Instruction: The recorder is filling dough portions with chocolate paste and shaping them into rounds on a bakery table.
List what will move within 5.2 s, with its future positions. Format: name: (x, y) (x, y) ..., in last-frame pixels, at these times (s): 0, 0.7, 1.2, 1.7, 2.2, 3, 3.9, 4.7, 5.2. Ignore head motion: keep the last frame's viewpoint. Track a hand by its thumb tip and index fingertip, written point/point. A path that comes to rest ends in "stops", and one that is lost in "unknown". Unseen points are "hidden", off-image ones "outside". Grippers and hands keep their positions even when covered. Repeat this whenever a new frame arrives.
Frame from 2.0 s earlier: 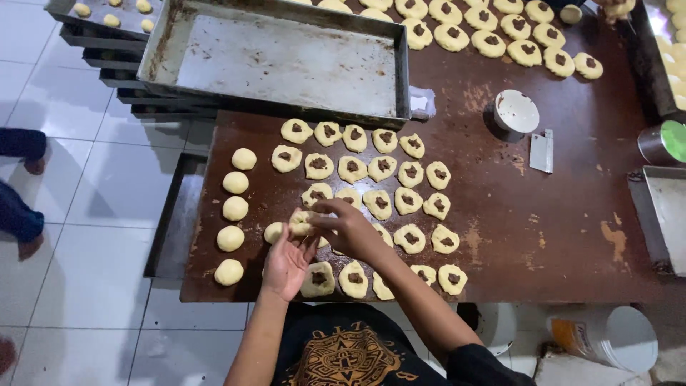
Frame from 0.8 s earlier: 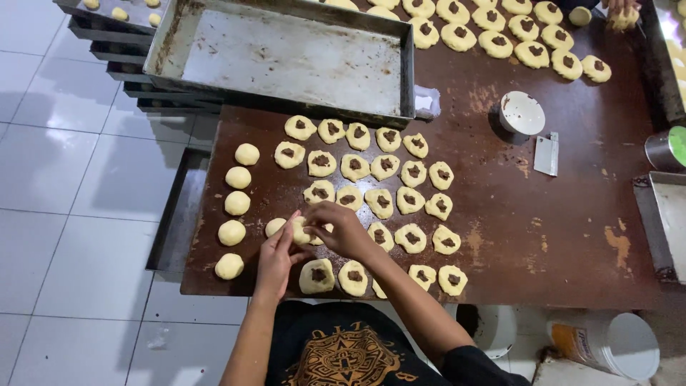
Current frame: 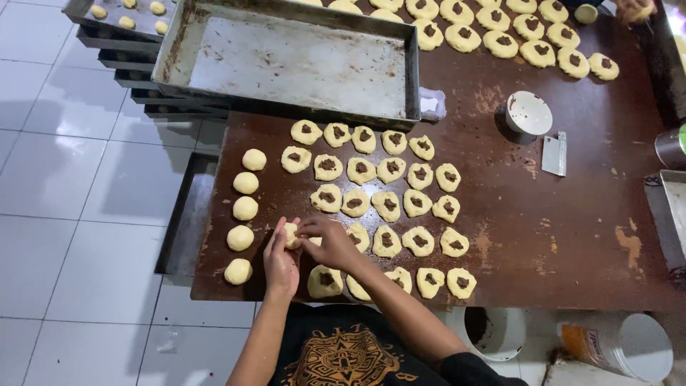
chocolate-filled dough piece: (292, 235) (293, 234) (300, 231) (298, 227) (283, 210) (285, 196) (289, 201) stops
chocolate-filled dough piece: (296, 159) (296, 159) (296, 159) (296, 159) (296, 159) (296, 159) (296, 162) (320, 210) (338, 216)
left hand: (281, 229)/(286, 215) (279, 227)/(291, 210) (280, 223)/(299, 218) (290, 225)/(295, 211) (272, 209)/(281, 197) (278, 203)/(279, 183) (237, 217)/(228, 204) (320, 219)/(315, 200) (319, 215)/(316, 199)
right hand: (301, 242)/(299, 234) (304, 238)/(301, 231) (313, 235)/(306, 232) (306, 228)/(308, 224) (301, 214)/(299, 206) (289, 210)/(288, 181) (291, 171)/(300, 160) (325, 208)/(324, 206) (341, 203)/(338, 197)

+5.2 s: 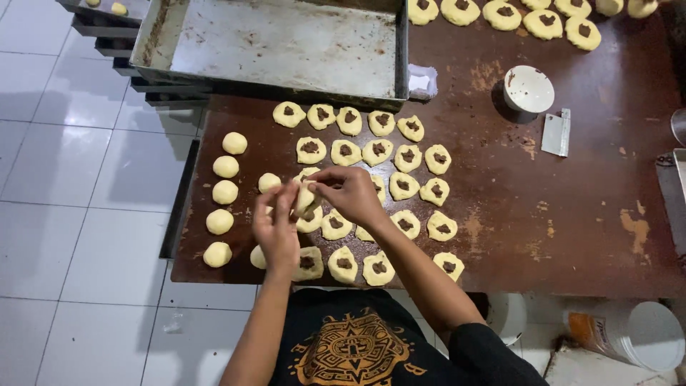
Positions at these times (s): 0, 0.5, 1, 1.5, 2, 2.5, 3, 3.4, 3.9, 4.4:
chocolate-filled dough piece: (305, 197) (286, 203) (277, 206) (269, 205) (273, 200) (284, 208) (295, 205) (290, 199) (277, 198) (270, 189)
left hand: (289, 197)/(289, 182) (282, 199)/(280, 190) (261, 203)/(280, 189) (246, 196)/(278, 182) (249, 195)/(274, 184) (268, 200)/(283, 191) (271, 198)/(291, 186) (263, 196)/(282, 187) (260, 196)/(272, 185) (257, 188)/(269, 176)
right hand: (312, 185)/(310, 179) (300, 228)/(296, 212) (290, 199)/(288, 187) (279, 211)/(277, 203) (284, 204)/(283, 195) (293, 212)/(290, 203) (308, 210)/(303, 201) (301, 203)/(297, 195) (288, 203)/(284, 195) (282, 194)/(280, 189)

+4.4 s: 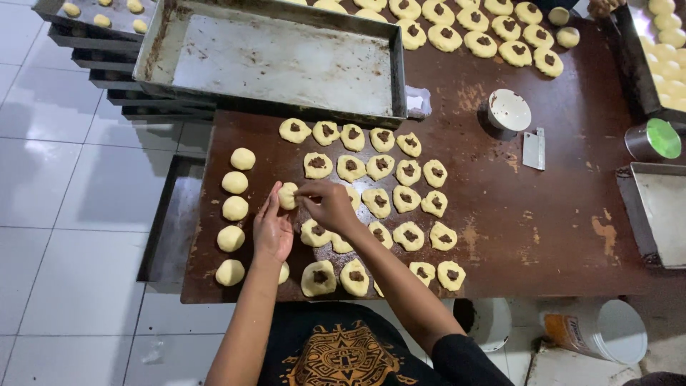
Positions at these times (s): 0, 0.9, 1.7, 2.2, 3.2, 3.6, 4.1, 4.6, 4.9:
chocolate-filled dough piece: (287, 195) (286, 192) (278, 163) (278, 166) (266, 159) stops
chocolate-filled dough piece: (295, 130) (295, 130) (295, 130) (294, 128) (306, 188) (320, 204) (324, 206) (310, 210) (303, 209)
left hand: (272, 194)/(281, 183) (273, 188)/(278, 180) (266, 173)/(259, 161) (293, 180)/(285, 160) (289, 187)/(299, 183) (307, 200)/(313, 192) (301, 207)/(301, 196) (291, 205)/(305, 201) (272, 194)/(306, 193)
right hand: (297, 200)/(296, 196) (295, 191)/(293, 186) (281, 177)/(282, 153) (295, 129)/(305, 121) (314, 190)/(312, 189) (326, 194)/(325, 187) (328, 222)/(332, 213) (317, 212)/(315, 202) (311, 216)/(309, 207)

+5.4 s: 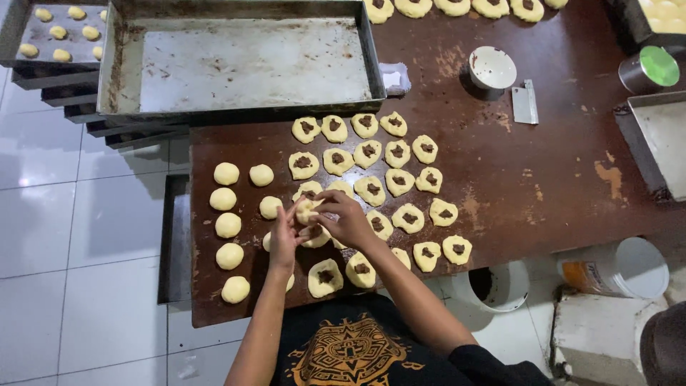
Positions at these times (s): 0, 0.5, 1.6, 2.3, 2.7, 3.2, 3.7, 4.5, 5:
chocolate-filled dough piece: (307, 212) (311, 213) (326, 214) (316, 215) (280, 174) (269, 149) (261, 146) (273, 148) (273, 148)
left hand: (275, 206)/(303, 197) (280, 212)/(307, 206) (297, 215)/(312, 203) (299, 209)/(309, 201) (287, 178)/(284, 170) (279, 154)/(271, 141) (275, 156)/(265, 140) (466, 381)/(479, 377) (633, 355)/(646, 353)
right hand: (314, 217)/(314, 209) (320, 221)/(318, 210) (336, 222)/(328, 209) (324, 216)/(323, 209) (316, 213)/(315, 194) (266, 180)/(269, 168) (264, 181)/(269, 162) (401, 272)/(403, 271) (436, 261)/(437, 258)

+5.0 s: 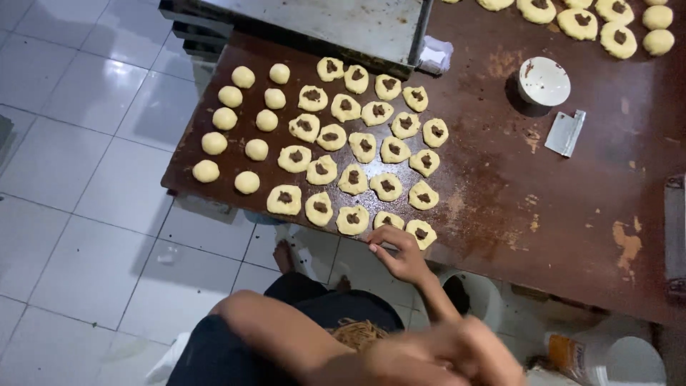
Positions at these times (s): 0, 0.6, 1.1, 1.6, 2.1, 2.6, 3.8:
chocolate-filled dough piece: (284, 199) (284, 199) (284, 199) (282, 225) (279, 229) (291, 188) (268, 186)
left hand: (460, 378)/(479, 385) outside (262, 251)/(271, 251) (270, 251)/(280, 255) (262, 224)/(286, 224) (293, 193)/(291, 179) (248, 187)/(276, 176)
right hand: (371, 247)/(375, 245) (340, 264)/(342, 264) (288, 219)/(299, 211) (279, 229)/(297, 215) (272, 232)/(276, 218) (302, 186)/(303, 183) (279, 180)/(278, 175)

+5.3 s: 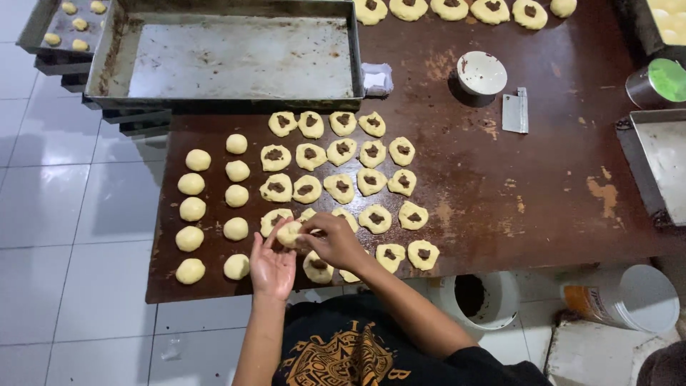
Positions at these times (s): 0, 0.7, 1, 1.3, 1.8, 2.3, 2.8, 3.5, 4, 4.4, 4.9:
chocolate-filled dough piece: (290, 234) (312, 229) (305, 237) (294, 242) (277, 235) (273, 234) (267, 236) (277, 251) (290, 256) (301, 257) (302, 257)
left hand: (252, 234)/(284, 218) (284, 227)/(301, 214) (287, 237)/(295, 217) (275, 235)/(289, 222) (254, 231)/(272, 218) (263, 238)/(268, 224) (265, 241)/(264, 225) (262, 251)/(271, 235) (303, 266)/(281, 244) (305, 264)/(290, 241) (308, 266)/(300, 246)
right hand: (300, 238)/(302, 232) (322, 233)/(319, 222) (315, 236)/(315, 230) (305, 252)/(301, 245) (285, 239)/(284, 230) (281, 238)/(279, 230) (279, 244)/(275, 232) (289, 253)/(285, 246) (304, 213)/(301, 198) (291, 233)/(296, 208) (292, 232)/(289, 210)

